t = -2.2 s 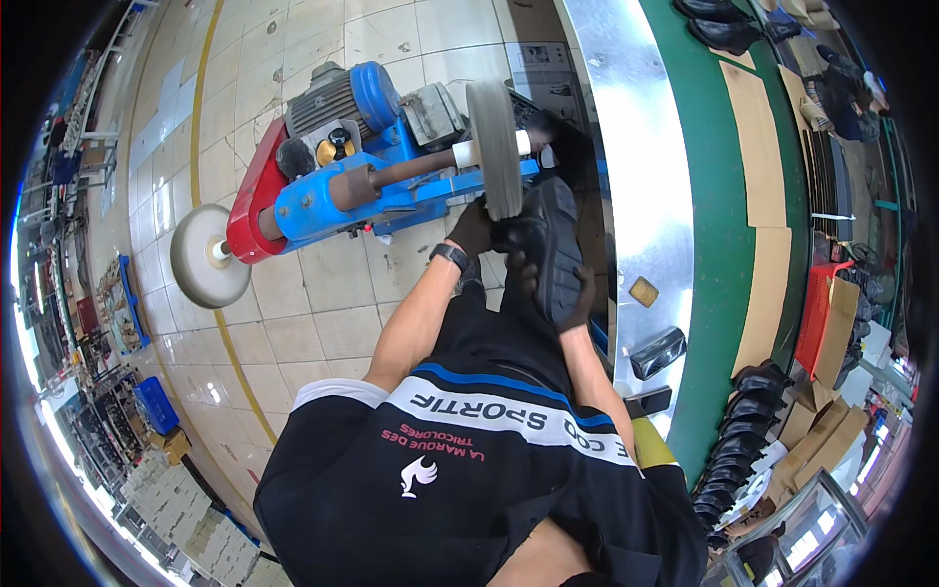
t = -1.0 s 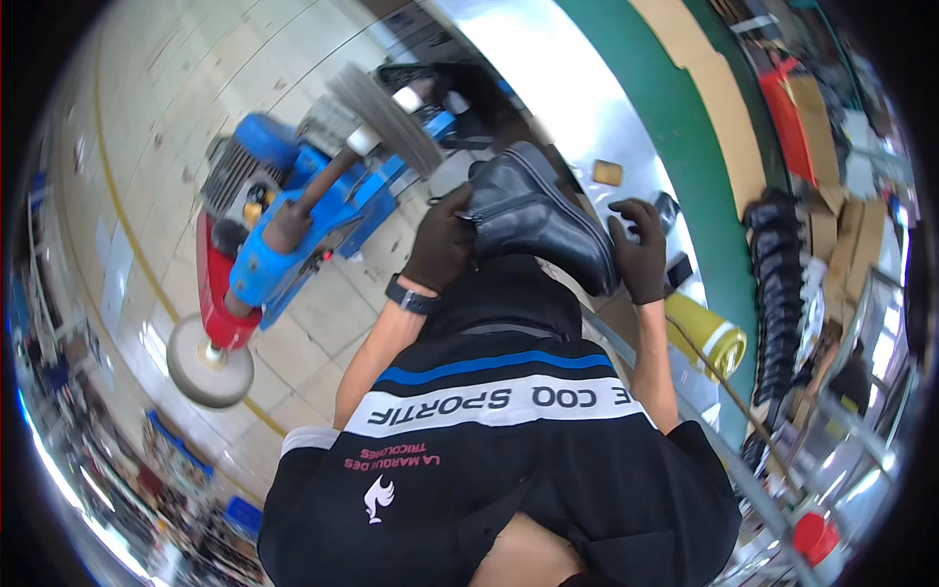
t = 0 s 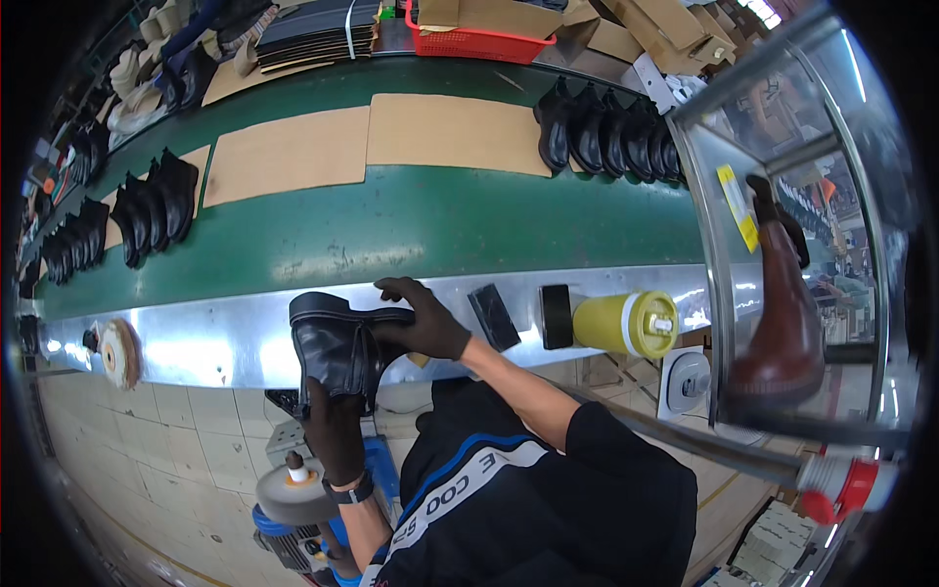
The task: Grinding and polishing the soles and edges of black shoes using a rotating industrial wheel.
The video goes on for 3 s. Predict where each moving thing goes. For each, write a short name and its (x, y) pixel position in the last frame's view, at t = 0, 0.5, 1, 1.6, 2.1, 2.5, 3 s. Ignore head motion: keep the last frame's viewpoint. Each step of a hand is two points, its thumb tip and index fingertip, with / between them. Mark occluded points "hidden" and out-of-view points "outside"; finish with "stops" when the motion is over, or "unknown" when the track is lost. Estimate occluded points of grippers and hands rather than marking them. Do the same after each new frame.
black ankle boot: (340, 345) (452, 132) (524, 85) stops
black ankle boot: (553, 128) (553, 128) (560, 123) (523, 129) (491, 148) (485, 140) (528, 135)
left hand: (356, 400)/(321, 370) (464, 243)/(475, 217) (386, 272)/(395, 276) (467, 143)/(463, 130) (472, 186)/(469, 196) (458, 193)/(474, 187) (500, 164)/(506, 162)
right hand: (387, 341)/(384, 292) (461, 185)/(482, 162) (550, 142)/(572, 138) (511, 171)/(548, 133) (487, 190)/(517, 148) (486, 184)/(511, 140) (525, 180)/(548, 149)

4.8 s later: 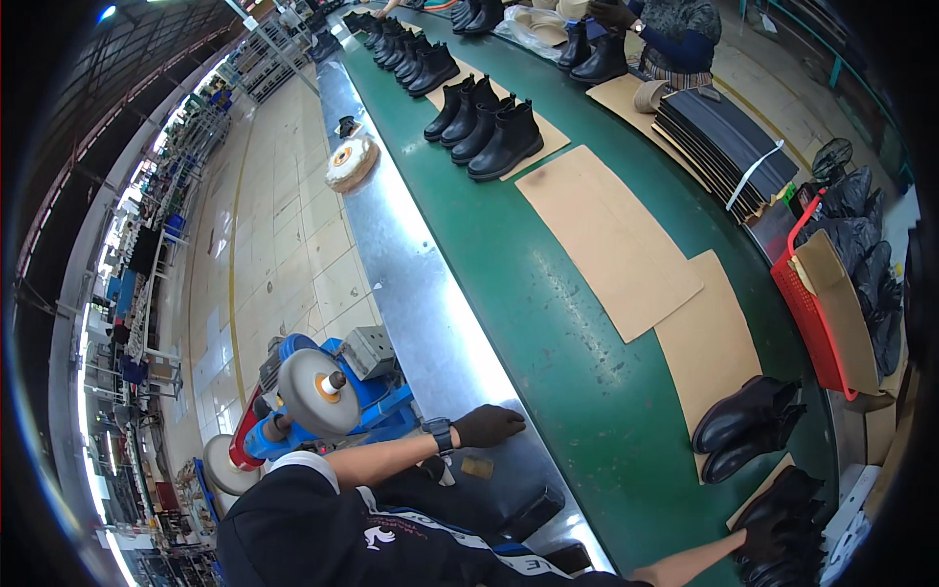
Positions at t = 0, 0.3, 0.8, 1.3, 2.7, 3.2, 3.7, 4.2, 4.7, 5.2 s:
black ankle boot: (781, 502) (778, 510) (797, 471) (787, 502) (780, 517) (780, 517) (780, 517) (780, 517) hidden hidden
black ankle boot: (508, 141) (508, 141) (508, 141) (508, 141) (508, 141) (508, 141) (508, 141) (508, 141) (533, 157) (474, 268)
tan cardboard sheet: (709, 352) (709, 352) (709, 352) (709, 352) (713, 375) (715, 383) (715, 399) (730, 402) stops
left hand: (524, 427)/(524, 422) (496, 421)/(506, 418) (517, 405)/(522, 402) (479, 410)/(484, 404) (445, 419)/(448, 413) (578, 349)/(586, 340) (658, 354)/(660, 341) (601, 383)/(605, 365) (494, 374)/(492, 354) (472, 341)/(445, 318)
right hand: (777, 490)/(796, 503) (759, 440)/(788, 434) (765, 499)/(789, 509) (771, 513)/(780, 523) (699, 290)/(703, 274) (658, 307)/(665, 294) (744, 393)/(758, 396) (713, 385)/(727, 376) (534, 133)/(541, 115) (509, 237)/(519, 236)

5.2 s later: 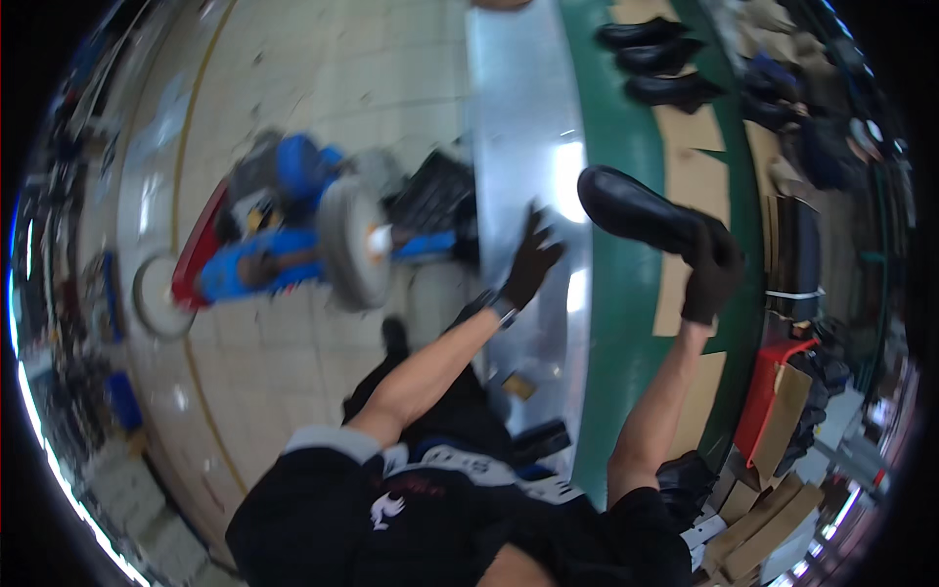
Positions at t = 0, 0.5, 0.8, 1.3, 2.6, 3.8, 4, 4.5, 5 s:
black ankle boot: (648, 216) (445, 385) (328, 349) (258, 353) (283, 367) (400, 371) (376, 366) (320, 363) (329, 354)
black polishing wax block: (538, 442) (538, 442) (567, 421) (450, 307) (432, 291) (549, 404) (479, 340) (426, 293) (412, 297)
left hand: (572, 259)/(547, 212) (407, 356)/(407, 322) (240, 297)/(289, 267) (198, 337)/(214, 306) (212, 347)/(228, 317) (364, 310)/(376, 320) (344, 310)/(356, 318) (283, 329)/(300, 332) unknown
right hand: (708, 233)/(708, 233) (601, 448)/(608, 450) (558, 419)/(572, 435) (431, 335)/(459, 309) (410, 316)/(442, 280) (528, 403)/(558, 394) (466, 356)/(487, 323) (425, 317)/(440, 275) (398, 318)/(431, 286)

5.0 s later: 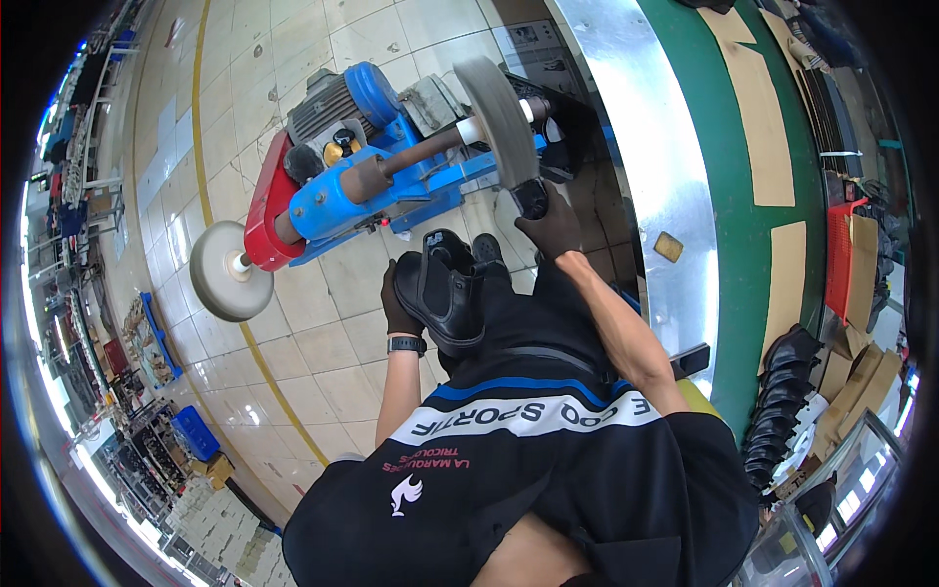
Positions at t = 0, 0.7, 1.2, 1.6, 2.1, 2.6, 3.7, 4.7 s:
black ankle boot: (451, 285) (465, 267) (590, 266) (582, 266) (560, 209) (552, 244) (540, 215) (551, 207)
black polishing wax block: (530, 198) (702, 288) (694, 321) stops
right hand: (520, 223)/(543, 185) (687, 283)/(706, 285) (687, 303)/(706, 286) (605, 287)/(585, 274) (564, 212)/(552, 211) (567, 289)/(568, 237) (589, 195)/(568, 207) (565, 234)/(545, 240)

